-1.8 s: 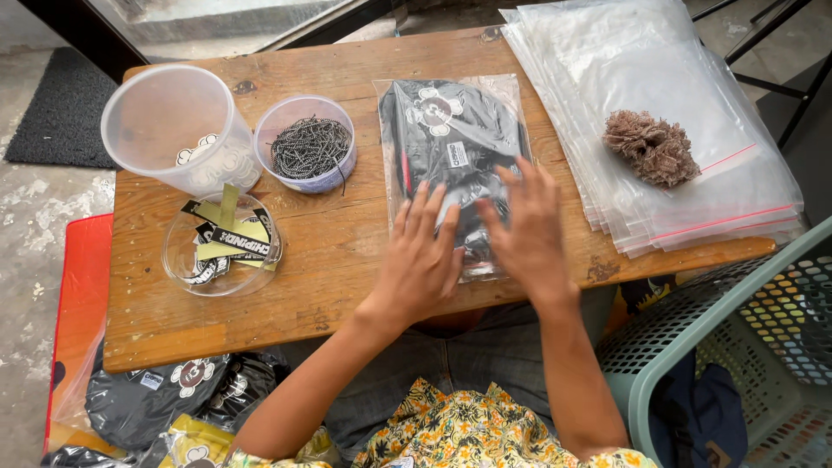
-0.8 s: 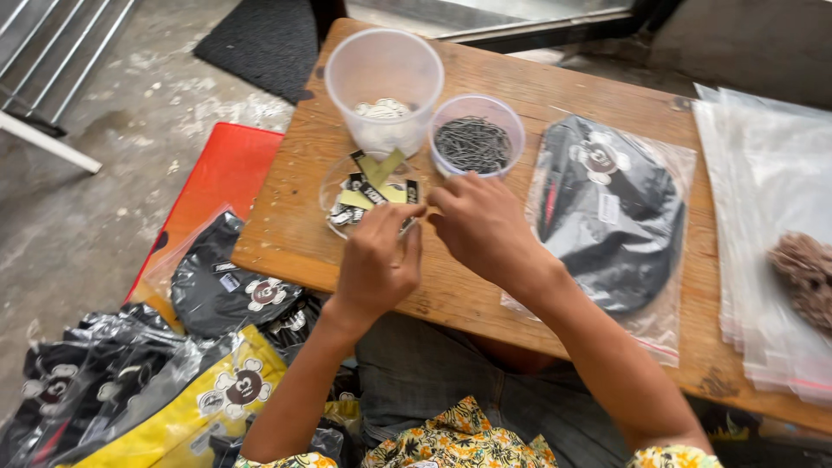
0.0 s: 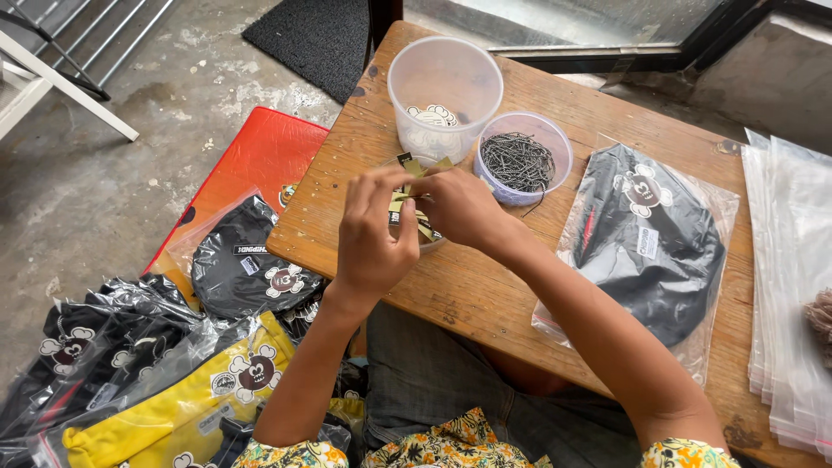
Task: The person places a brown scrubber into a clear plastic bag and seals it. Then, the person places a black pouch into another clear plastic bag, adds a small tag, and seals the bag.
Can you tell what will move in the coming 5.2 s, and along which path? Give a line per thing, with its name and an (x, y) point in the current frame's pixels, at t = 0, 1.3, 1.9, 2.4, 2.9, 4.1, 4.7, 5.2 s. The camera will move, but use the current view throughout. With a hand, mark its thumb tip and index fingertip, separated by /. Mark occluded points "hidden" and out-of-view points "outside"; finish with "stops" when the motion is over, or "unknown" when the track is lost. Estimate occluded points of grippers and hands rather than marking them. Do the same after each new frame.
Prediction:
clear zip bag containing black pouch: (643, 254) (680, 275) (676, 270) (661, 270) (647, 263) (652, 264) stops
black sticker tag with white lettering: hidden (627, 373) (625, 296) (624, 245) stops
left hand: (407, 204)/(416, 184) (631, 329)/(638, 335) (647, 353)/(652, 351) (587, 348)/(604, 315) (572, 348)/(595, 319) (574, 352)/(596, 323) (591, 354)/(602, 332) (589, 358)/(605, 337)
right hand: (417, 209)/(419, 213) (643, 454)/(655, 407) (614, 355)/(634, 306) (642, 412)/(643, 398) (713, 404)/(719, 409) (712, 398)/(716, 405) (712, 397)/(713, 405) (709, 401)/(703, 403)

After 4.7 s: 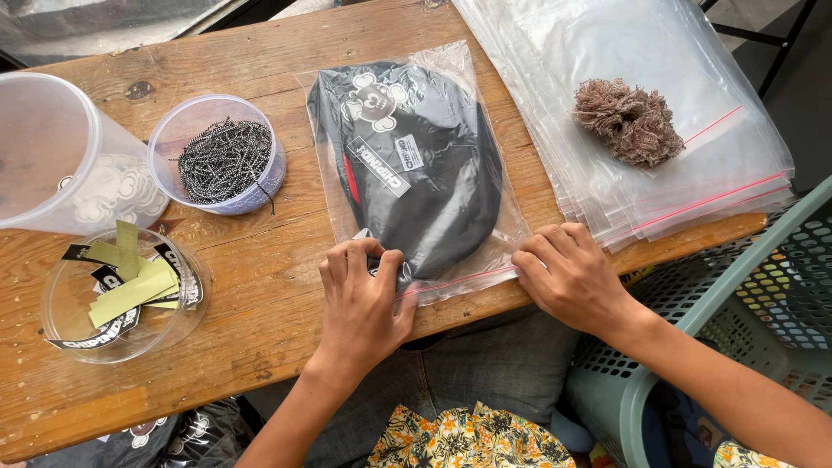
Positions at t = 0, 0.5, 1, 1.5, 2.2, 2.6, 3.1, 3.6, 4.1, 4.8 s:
left hand: (412, 297)/(398, 275) (414, 300)/(404, 278) (414, 299)/(406, 278) (418, 297)/(407, 278) (415, 297)/(404, 278) (414, 301)/(404, 277) (414, 298)/(403, 278) (412, 296)/(402, 275) (407, 304)/(404, 270) (397, 313)/(399, 273)
right hand: (517, 265)/(522, 270) (518, 269)/(517, 273) (504, 271)/(504, 275) (489, 276)/(495, 279) (480, 279)/(482, 280) (484, 276)/(488, 278) (473, 278)/(480, 287) (463, 281)/(470, 288) (455, 286)/(462, 290) (449, 289)/(455, 289)

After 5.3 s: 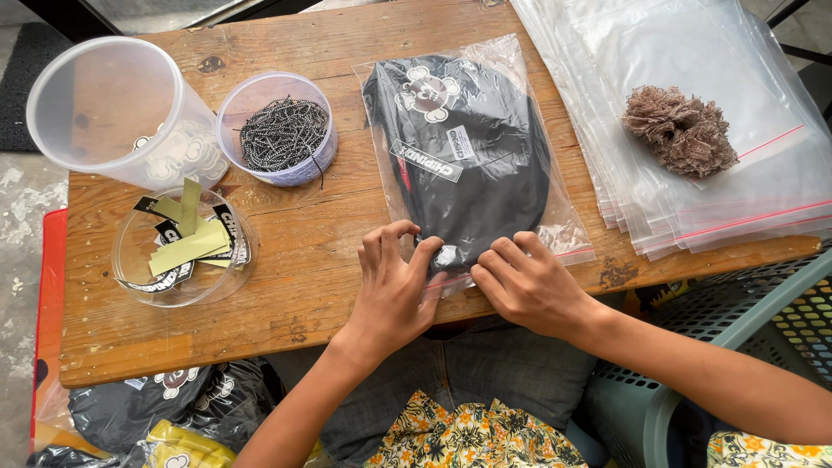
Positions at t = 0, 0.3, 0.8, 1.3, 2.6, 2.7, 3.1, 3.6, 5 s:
clear zip bag containing black pouch: (463, 161) (463, 161) (461, 161) (459, 162) (458, 162) (456, 162) (454, 163) (454, 163) (493, 180)
left hand: (440, 284)/(440, 254) (438, 286)/(441, 255) (433, 291)/(440, 255) (429, 308)/(440, 255) (415, 325)/(439, 253) (416, 325)/(438, 253) (413, 324)/(436, 254) (414, 323)/(435, 252) (518, 236)/(494, 166)
right hand: (477, 281)/(483, 279) (474, 284)/(482, 279) (467, 286)/(470, 280) (459, 287)/(463, 285) (438, 289)/(440, 287) (431, 291)/(435, 286) (429, 289)/(430, 284) (416, 288)/(419, 282) (567, 149)/(612, 128)

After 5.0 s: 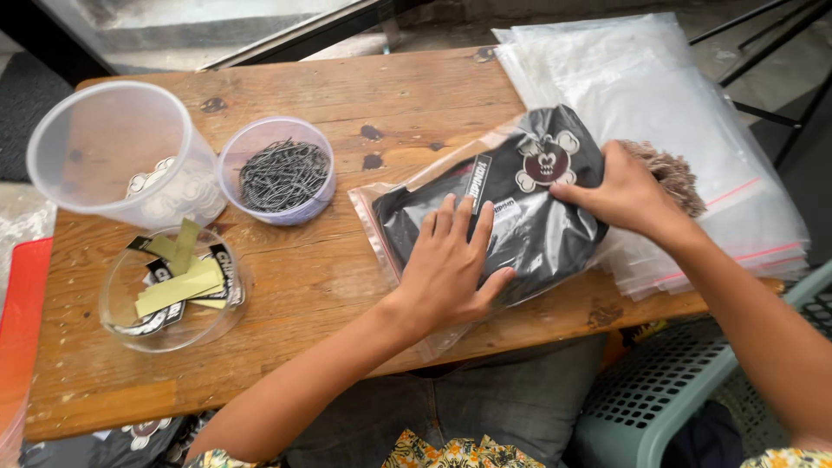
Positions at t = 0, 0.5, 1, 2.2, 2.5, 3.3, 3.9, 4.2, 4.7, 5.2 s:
clear zip bag containing black pouch: (487, 224) (514, 242) (492, 241) (435, 249) (429, 251) (429, 249) (439, 252) stops
left hand: (514, 279)/(490, 211) (532, 304)/(527, 236) (523, 313)/(492, 276) (426, 247)/(423, 181) (425, 252)/(419, 184) (424, 253)/(420, 189) (430, 243)/(421, 186) (460, 210)/(478, 186) (440, 194)/(472, 184) (448, 199)/(473, 186)
right hand: (556, 197)/(596, 179) (625, 205)/(578, 201) (508, 265)/(513, 183) (433, 323)/(422, 214) (425, 327)/(419, 215) (402, 328)/(417, 213) (405, 328)/(416, 215) (411, 329)/(421, 223) (408, 328)/(413, 227) (411, 339)/(399, 260)

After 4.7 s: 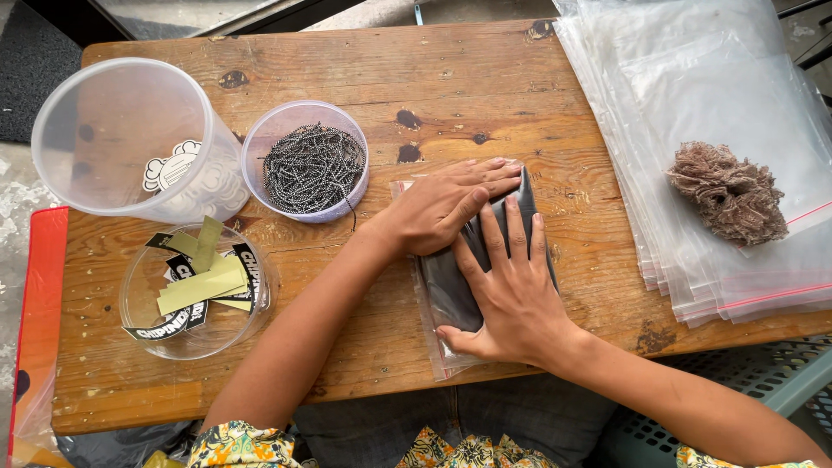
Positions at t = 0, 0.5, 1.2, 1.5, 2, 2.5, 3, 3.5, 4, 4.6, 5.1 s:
left hand: (486, 203)/(520, 188) (493, 207)/(520, 190) (491, 210)/(520, 193) (487, 209)/(517, 193) (487, 210)/(516, 195) (490, 214)/(516, 196) (493, 217)/(515, 198) (492, 217)/(515, 197) (490, 216)/(513, 184) (463, 258)/(456, 257) (479, 280)/(461, 264)
right hand: (438, 340)/(451, 235) (442, 355)/(433, 271) (440, 341)/(431, 270) (440, 340)/(433, 269) (437, 339)/(434, 270) (438, 337)/(436, 273) (445, 375)/(430, 301) (442, 367)/(417, 311) (438, 344)/(471, 239) (488, 236)/(491, 220) (404, 199)/(412, 201)

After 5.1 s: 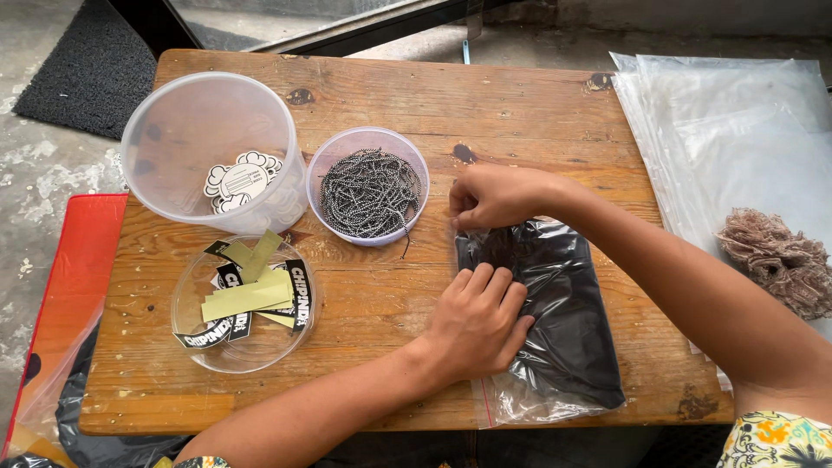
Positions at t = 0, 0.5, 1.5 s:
right hand: (457, 233)/(463, 234) (465, 226)/(481, 234) (471, 212)/(479, 229)

